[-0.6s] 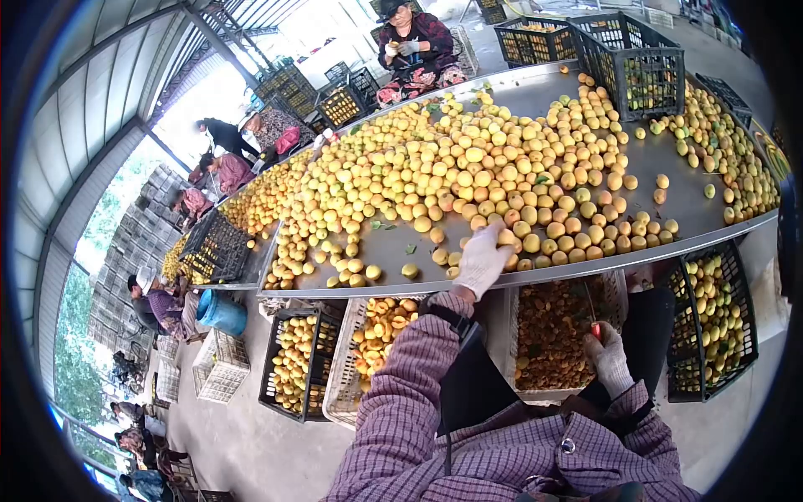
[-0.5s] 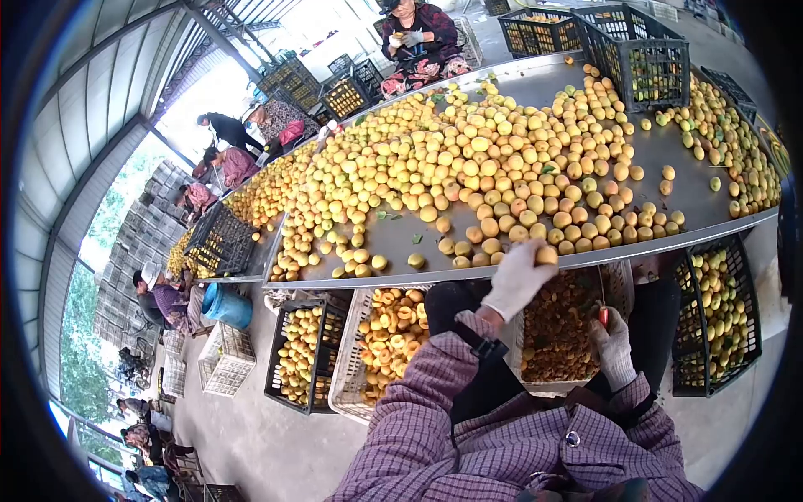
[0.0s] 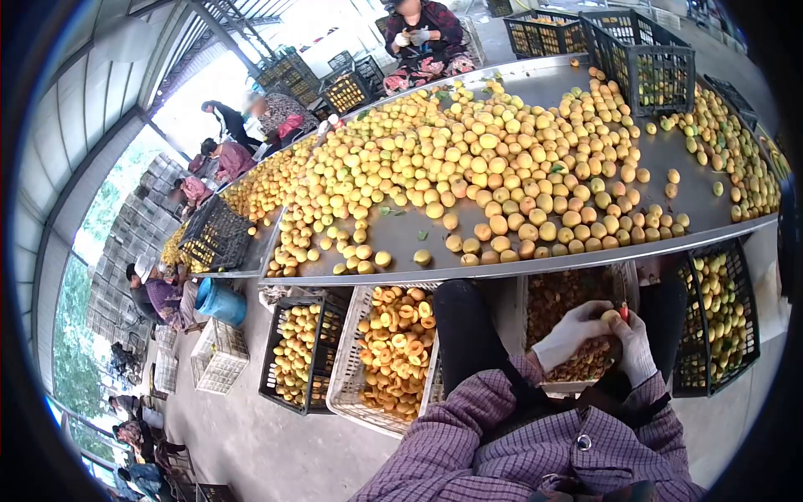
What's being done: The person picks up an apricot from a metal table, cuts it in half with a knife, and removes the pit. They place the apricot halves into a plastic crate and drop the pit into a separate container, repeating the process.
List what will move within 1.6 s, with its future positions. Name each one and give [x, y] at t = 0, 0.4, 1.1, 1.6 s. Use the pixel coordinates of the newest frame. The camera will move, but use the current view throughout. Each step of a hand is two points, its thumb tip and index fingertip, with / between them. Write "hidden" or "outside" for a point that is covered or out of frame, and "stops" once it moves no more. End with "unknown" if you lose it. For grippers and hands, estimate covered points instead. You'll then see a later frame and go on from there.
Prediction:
small red-handled knife: [625, 310] [633, 314] [605, 336] [609, 328]
left hand: [601, 326]/[608, 304] [610, 313]/[620, 310] [597, 304]/[604, 298] [607, 313]/[611, 304]
right hand: [614, 318]/[609, 311] [624, 320]/[625, 315] [604, 342]/[598, 349] [611, 334]/[598, 347]

